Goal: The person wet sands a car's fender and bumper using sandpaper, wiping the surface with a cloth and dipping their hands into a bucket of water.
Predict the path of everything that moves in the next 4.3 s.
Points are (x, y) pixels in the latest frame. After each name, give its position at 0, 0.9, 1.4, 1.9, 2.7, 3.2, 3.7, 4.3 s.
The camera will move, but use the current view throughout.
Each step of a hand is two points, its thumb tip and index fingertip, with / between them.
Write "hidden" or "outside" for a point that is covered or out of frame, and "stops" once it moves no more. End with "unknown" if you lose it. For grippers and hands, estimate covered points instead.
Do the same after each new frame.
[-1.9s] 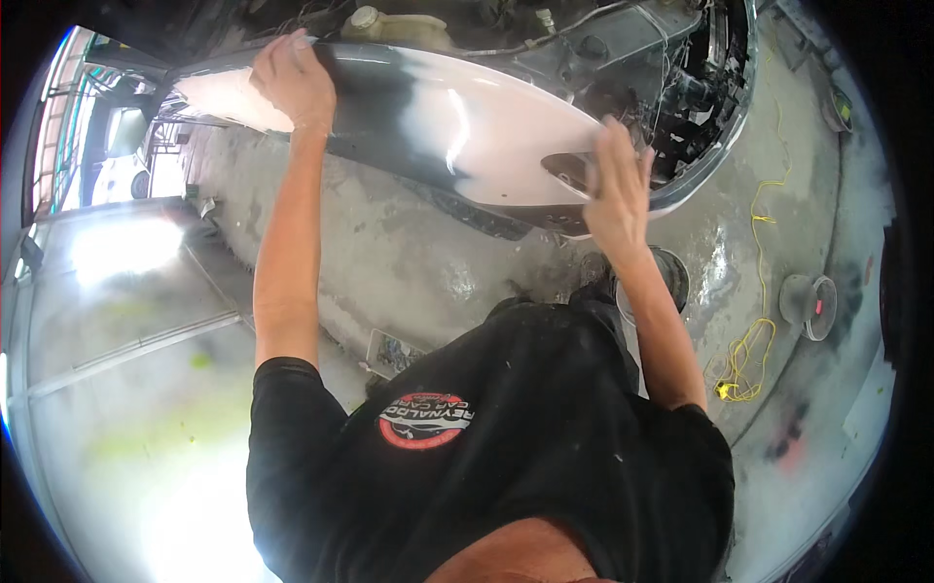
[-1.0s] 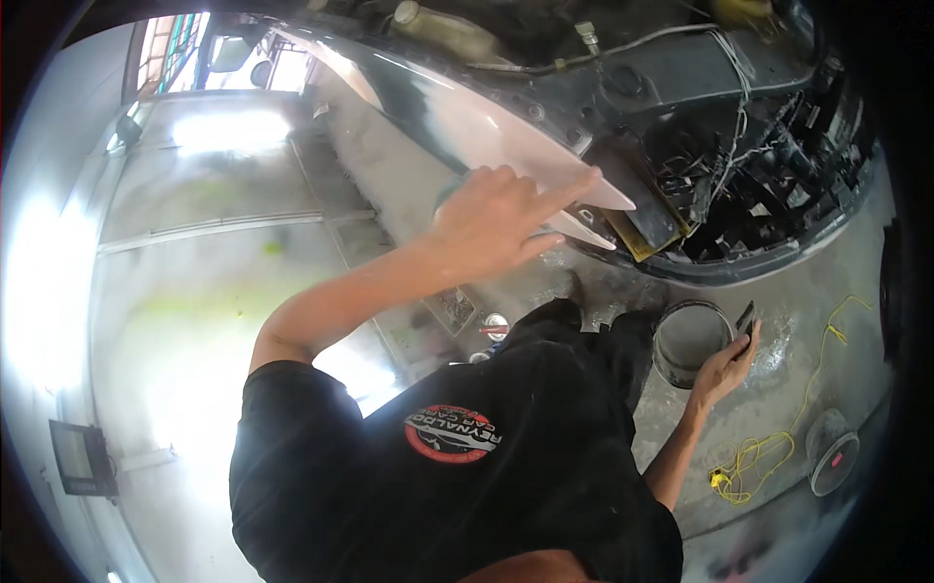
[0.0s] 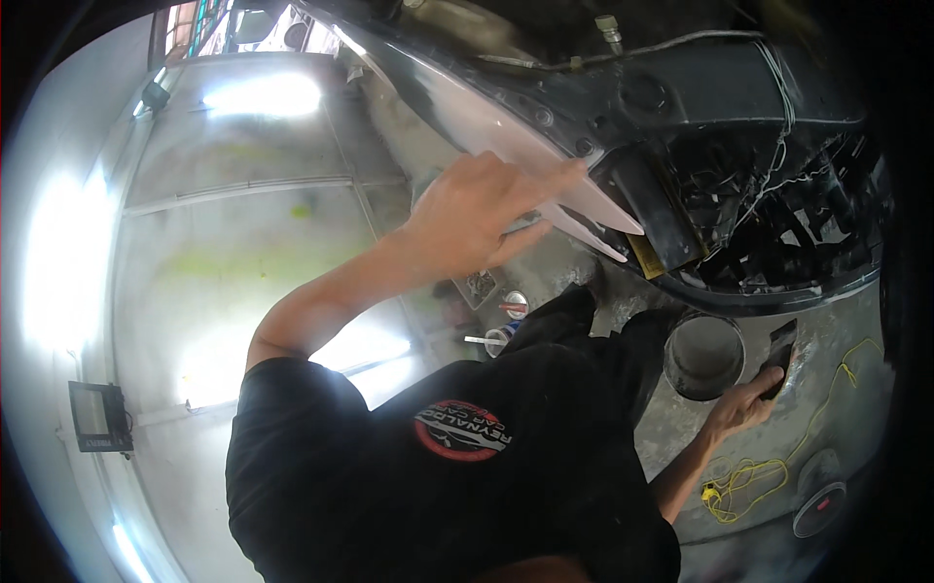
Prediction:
light blue cloth: (425, 188) (377, 45) (385, 37) (394, 40) (450, 70) (454, 64) stops
dark sandpaper piece: (779, 356) (552, 202) (581, 205) (601, 208) (613, 220) (617, 200) (618, 190) (620, 180)
left hand: (534, 219)/(571, 162) (390, 25)/(389, 18) (394, 25)/(398, 16) (505, 79)/(511, 73) (488, 66)/(492, 60) (493, 61)/(497, 56) stops
right hand: (777, 371)/(788, 353) (556, 204)/(557, 152) (589, 200)/(617, 177) (570, 233)/(589, 212) (576, 223)/(628, 220) (591, 197)/(645, 200) (609, 210)/(661, 214) (598, 164)/(673, 200)

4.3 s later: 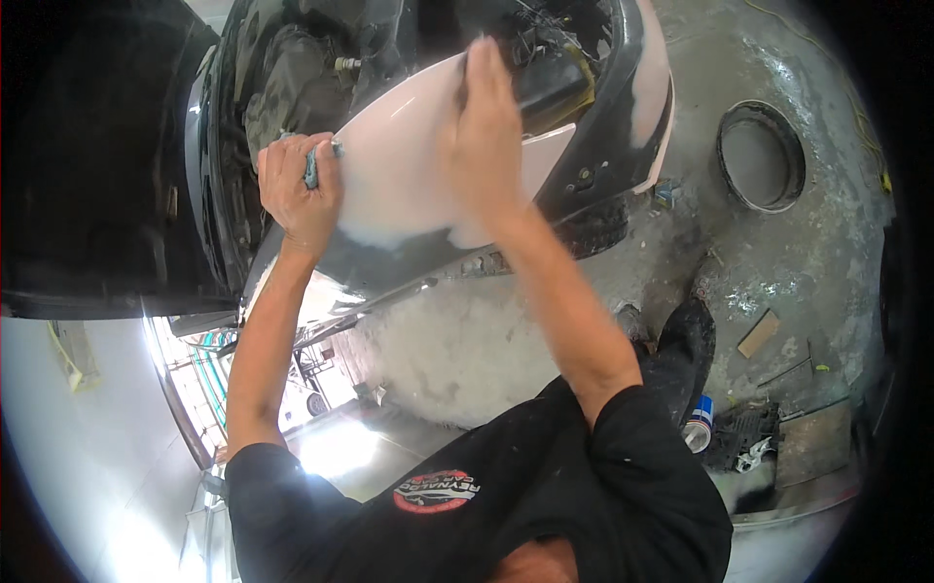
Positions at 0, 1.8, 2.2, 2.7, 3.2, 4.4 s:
light blue cloth: (312, 166) (323, 172) (315, 174) (323, 172) (327, 167) (346, 169)
dark sandpaper piece: (463, 87) hidden (460, 121) (440, 152) (456, 81) (454, 180)
left hand: (326, 140)/(326, 137) (349, 139)/(331, 145) (340, 146)/(324, 150) (347, 142)/(328, 148) (351, 138)/(331, 147) (366, 144)/(358, 138)
right hand: (445, 103)/(482, 42) (445, 110)/(471, 71) (478, 116)/(456, 97) (431, 169)/(462, 109) (438, 108)/(477, 45) (444, 197)/(455, 139)

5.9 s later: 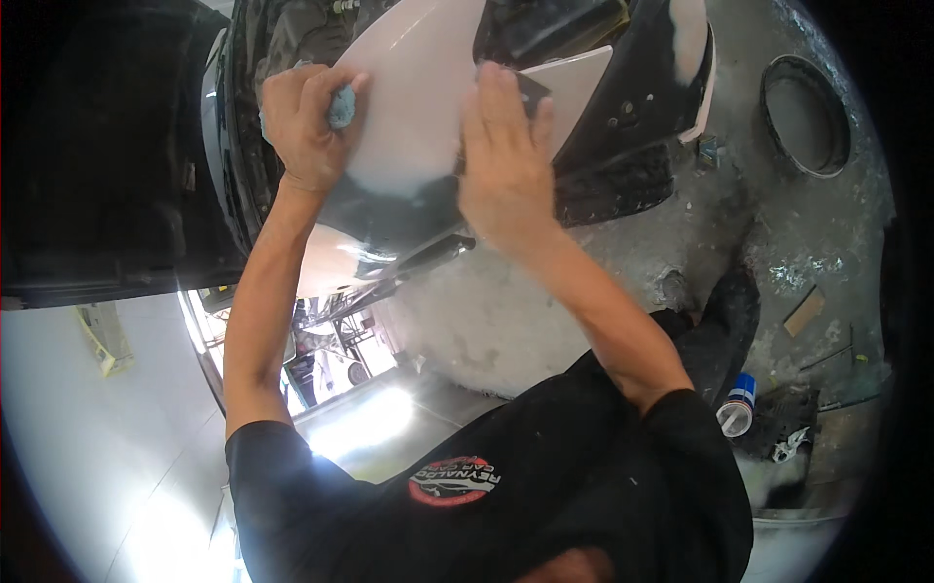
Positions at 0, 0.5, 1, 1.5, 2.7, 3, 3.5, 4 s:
light blue cloth: (340, 106) (337, 111) (348, 108) (344, 107) (367, 116) (391, 94) (388, 92) (363, 117)
dark sandpaper piece: (528, 93) (444, 81) (463, 8) outside (541, 76) (544, 77) (591, 63) (620, 64)
left hand: (365, 80)/(350, 75) (357, 79)/(344, 77) (362, 78)/(347, 75) (362, 77)/(350, 75) (404, 93)/(370, 89) (411, 70)/(376, 79) (403, 55)/(363, 40) (393, 74)/(357, 51)
right hand: (460, 145)/(472, 86) (419, 86)/(466, 21) (437, 27)/outside (455, 2)/outside (493, 124)/(506, 68) (489, 118)/(497, 67) (548, 112)/(542, 60) (584, 110)/(585, 64)

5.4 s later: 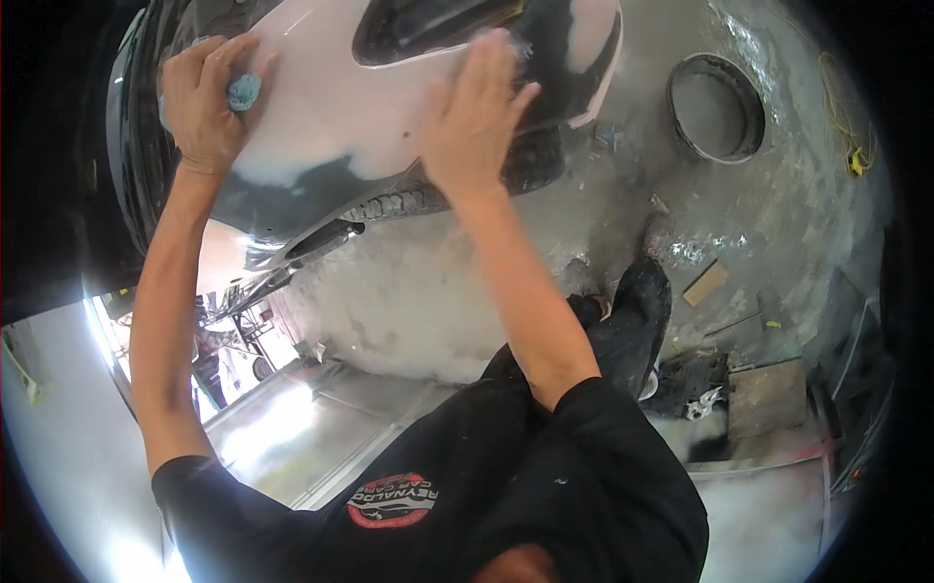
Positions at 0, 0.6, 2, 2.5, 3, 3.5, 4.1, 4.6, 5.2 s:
light blue cloth: (242, 92) (247, 89) (232, 92) (240, 91) (247, 88) (248, 87) (252, 85) (261, 78) (264, 77)
dark sandpaper piece: (514, 52) (520, 53) (526, 62) (507, 59) (486, 56) (483, 62) (534, 51) (414, 73) hidden
left hand: (264, 55)/(252, 33) (268, 55)/(254, 30) (258, 56)/(248, 37) (266, 56)/(252, 35) (265, 55)/(252, 32) (269, 51)/(257, 28) (271, 49)/(253, 37) (280, 46)/(256, 36) (285, 47)/(265, 29)
right hand: (417, 93)/(468, 44) (430, 96)/(477, 45) (439, 81)/(484, 34) (415, 113)/(435, 52) (420, 99)/(465, 46) (444, 103)/(474, 47) (480, 99)/(487, 44) (351, 125)/(377, 63) (329, 34)/outside

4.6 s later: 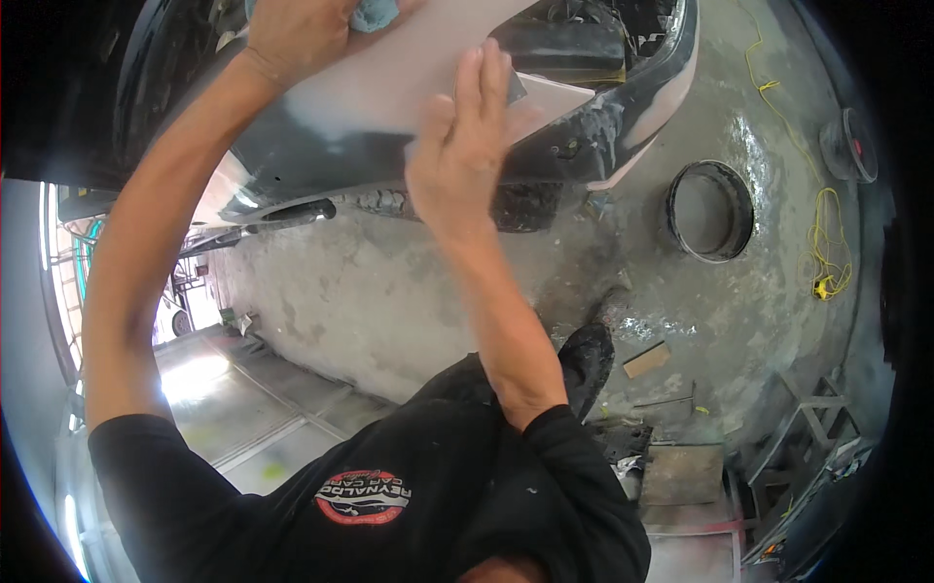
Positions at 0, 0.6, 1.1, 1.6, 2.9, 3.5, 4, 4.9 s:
light blue cloth: (372, 13) (372, 14) (370, 14) (363, 15) (487, 55) (552, 145) (469, 97) (702, 216)
dark sandpaper piece: (511, 87) hidden hidden (598, 109) (727, 236) (750, 316) (755, 291) (708, 202)
left hand: outside outside outside outside (564, 88)/(587, 76) (637, 168)/(637, 148) (492, 90)/(469, 67) (706, 227)/(701, 193)
right hand: (427, 107)/(478, 60) (466, 10)/outside (483, 11)/(521, 3) (526, 130)/(556, 83) (732, 235)/(729, 227) (751, 306)/(747, 312) (744, 278)/(740, 278) (704, 204)/(700, 204)

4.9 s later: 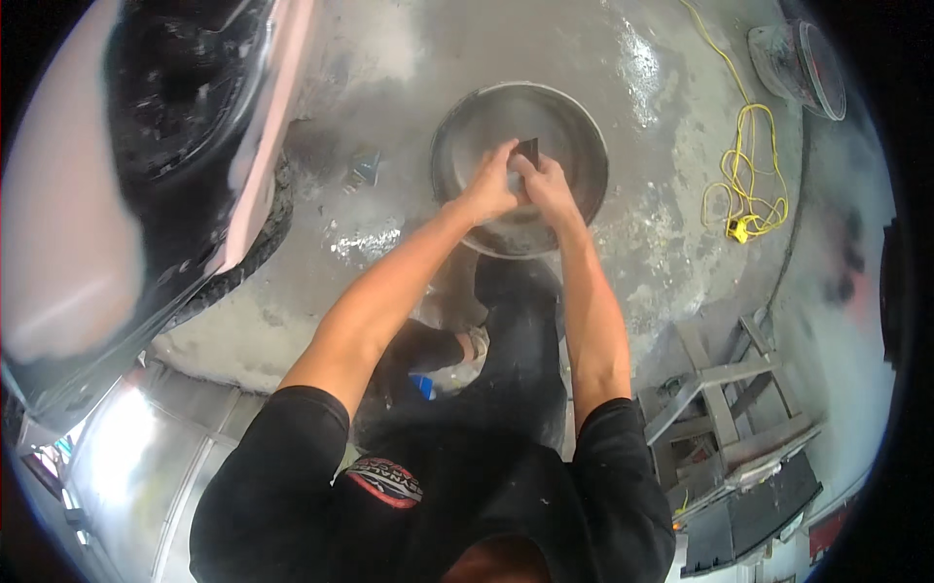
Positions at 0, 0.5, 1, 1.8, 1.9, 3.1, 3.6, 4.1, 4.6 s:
light blue cloth: (515, 178) (511, 151) (505, 117) hidden hidden hidden hidden hidden hidden
dark sandpaper piece: (527, 153) (531, 147) (534, 143) (551, 132) (554, 131) (519, 158) (502, 155) (491, 162) hidden
left hand: (524, 196)/(515, 140) (501, 173)/(504, 147) (495, 142)/(504, 108) unknown
right hand: (516, 161)/(515, 155) (523, 155)/(526, 145) (534, 136)/(534, 131) (546, 120)/(549, 119) (547, 121)/(551, 119) (512, 156)/(514, 150) (497, 153)/(499, 147) (494, 161)/(496, 155) (488, 163)/(489, 158)

